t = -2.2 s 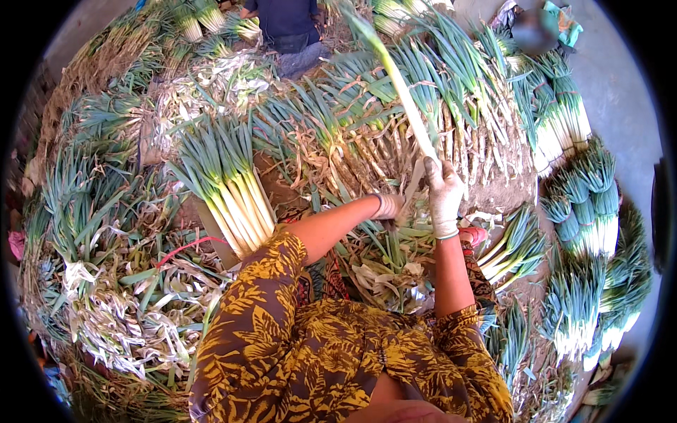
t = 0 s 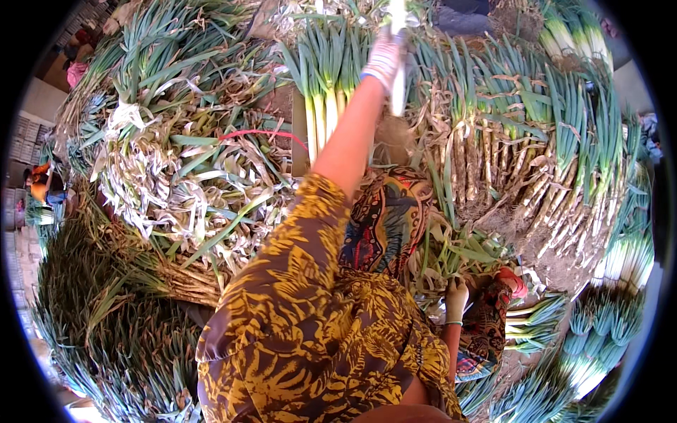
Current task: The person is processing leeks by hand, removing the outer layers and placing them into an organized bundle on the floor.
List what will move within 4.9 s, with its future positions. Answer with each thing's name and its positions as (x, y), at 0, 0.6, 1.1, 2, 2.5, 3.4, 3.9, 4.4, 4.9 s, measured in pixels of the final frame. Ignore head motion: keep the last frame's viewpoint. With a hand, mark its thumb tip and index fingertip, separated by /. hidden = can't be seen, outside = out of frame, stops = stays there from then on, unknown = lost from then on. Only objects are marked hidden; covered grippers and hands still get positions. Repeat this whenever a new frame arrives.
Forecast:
long leek: (398, 32) (305, 117) (313, 109) hidden hidden hidden hidden hidden hidden
long leek: hidden hidden (458, 137) (472, 127) (512, 157) (499, 152) (546, 152) (535, 164) (517, 177)
left hand: (409, 32)/(403, 28) (323, 133)/(312, 129) (327, 122)/(308, 108) (513, 195)/(514, 191) (529, 132)/(527, 141) (518, 109)/(529, 126) (522, 177)/(515, 185) (548, 152)/(546, 165) (538, 171)/(539, 175)
right hand: (453, 276)/(451, 276) (427, 283)/(430, 279) (418, 279)/(430, 269) (476, 182)/(475, 181) (465, 255)/(471, 254) (425, 279)/(437, 274) (505, 248)/(496, 249) (488, 265)/(473, 264) (513, 204)/(517, 207)

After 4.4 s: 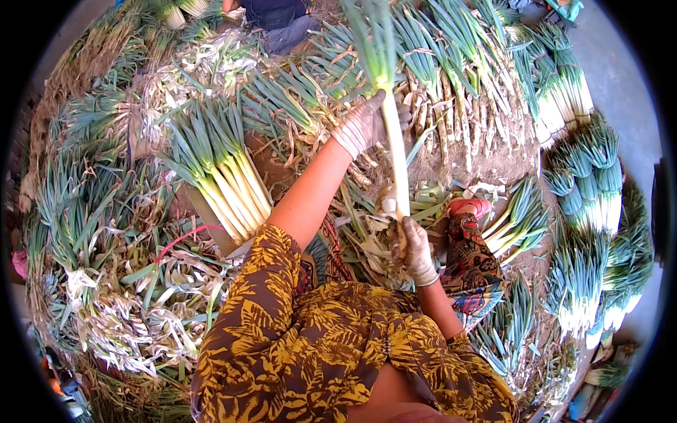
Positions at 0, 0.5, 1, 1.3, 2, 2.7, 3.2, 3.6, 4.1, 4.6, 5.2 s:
long leek: (389, 108) (387, 130) (373, 117) (349, 114) (333, 110) (316, 80) (321, 78) (326, 72) (323, 64) (306, 76) (319, 70)
left hand: (383, 91)/(395, 101) (390, 112)/(398, 113) (372, 87)/(387, 96) (330, 74)/(355, 81) (323, 78)/(334, 85) (320, 72)/(320, 76) (325, 74)/(323, 73) (340, 87)/(338, 82) (342, 88)/(342, 84) (313, 77)/(317, 81) (317, 73)/(334, 78)
right hand: (407, 216)/(397, 225) (392, 154)/(400, 153) (389, 210)/(393, 202) (373, 173)/(362, 168) (377, 189)/(367, 193) (359, 169)/(365, 148) (363, 190)/(371, 176) (358, 168)/(370, 160) (354, 171)/(364, 166) (369, 221)/(373, 211) (353, 177)/(341, 168)

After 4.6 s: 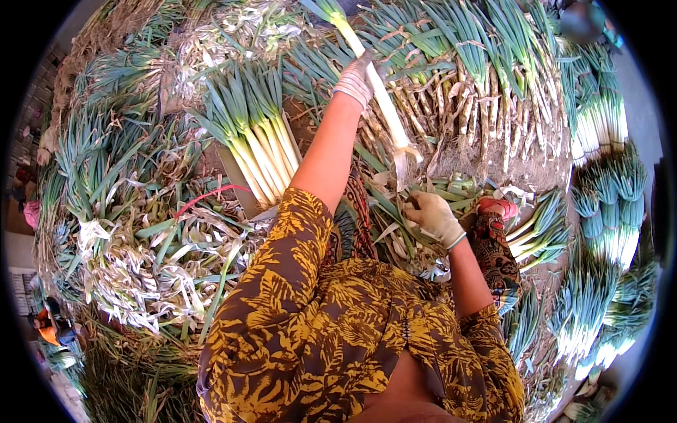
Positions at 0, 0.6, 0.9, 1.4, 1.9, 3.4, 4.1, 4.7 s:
long leek: (359, 50) (374, 45) (385, 41) (377, 62) (381, 53) (348, 43) (361, 49) (369, 53)
left hand: (368, 51)/(372, 56) (374, 46)/(390, 55) (377, 44)/(403, 51) (392, 60)/(390, 65) (387, 51)/(392, 53) (354, 35)/(359, 41) (375, 47)/(378, 50) (379, 50)/(383, 49)
right hand: (406, 204)/(410, 194) (399, 156)/(387, 145) (403, 160)/(387, 151) (399, 166)/(385, 152) (405, 172)/(387, 158) (402, 202)/(399, 199) (387, 163)/(395, 153) (389, 152)/(389, 149)

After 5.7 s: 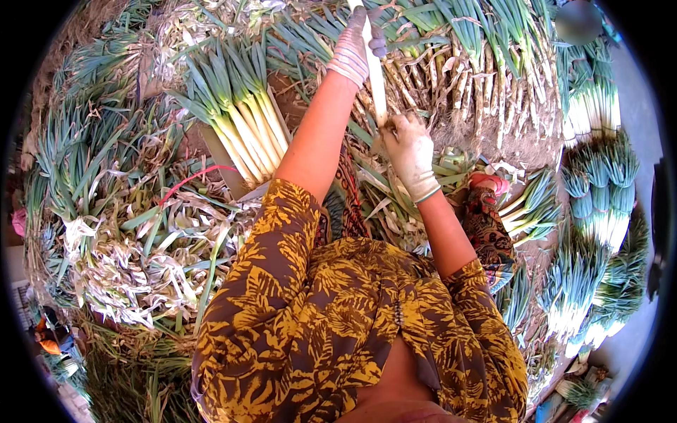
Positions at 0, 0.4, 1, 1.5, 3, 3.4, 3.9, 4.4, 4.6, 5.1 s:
long leek: (365, 30) (352, 15) (348, 17) (243, 30) (217, 149) (229, 117) hidden hidden hidden hidden
long leek: hidden hidden hidden hidden (357, 88) (357, 88) (393, 64) (415, 80) (405, 71) (409, 56)
left hand: (356, 9)/(379, 15) (340, 6)/(374, 7) (365, 17)/(369, 23) (246, 30)/(250, 31) (226, 155)/(214, 160) (250, 130)/(242, 126) (375, 32)/(386, 48) (422, 44)/(428, 48) (413, 26)/(419, 30) (401, 30)/(409, 37)
right hand: (386, 131)/(392, 123) (397, 127)/(388, 121) (385, 137)/(384, 138) (419, 214)/(421, 213) (412, 215)/(413, 206) (383, 139)/(392, 131) (420, 163)/(432, 149) (430, 101)/(440, 105) (402, 208)/(407, 204) (437, 154)/(417, 153)

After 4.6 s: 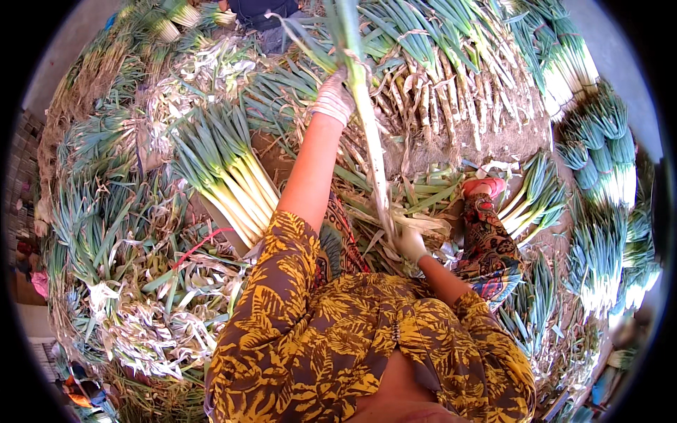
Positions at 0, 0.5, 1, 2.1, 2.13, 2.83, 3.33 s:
long leek: (363, 106) (361, 90) (366, 81) (357, 100) (354, 98) (331, 107) (335, 111)
left hand: (351, 62)/(358, 64) (345, 69)/(355, 73) (344, 74)/(367, 84) (344, 73)/(351, 75) (338, 72)/(346, 74) (294, 66)/(330, 72) (329, 78)/(332, 80)
right hand: (396, 236)/(401, 231) (406, 177)/(390, 181) (412, 186)/(402, 191) (390, 144)/(397, 138) (394, 156)/(400, 151) (386, 206)/(375, 191) (375, 193)/(375, 179)

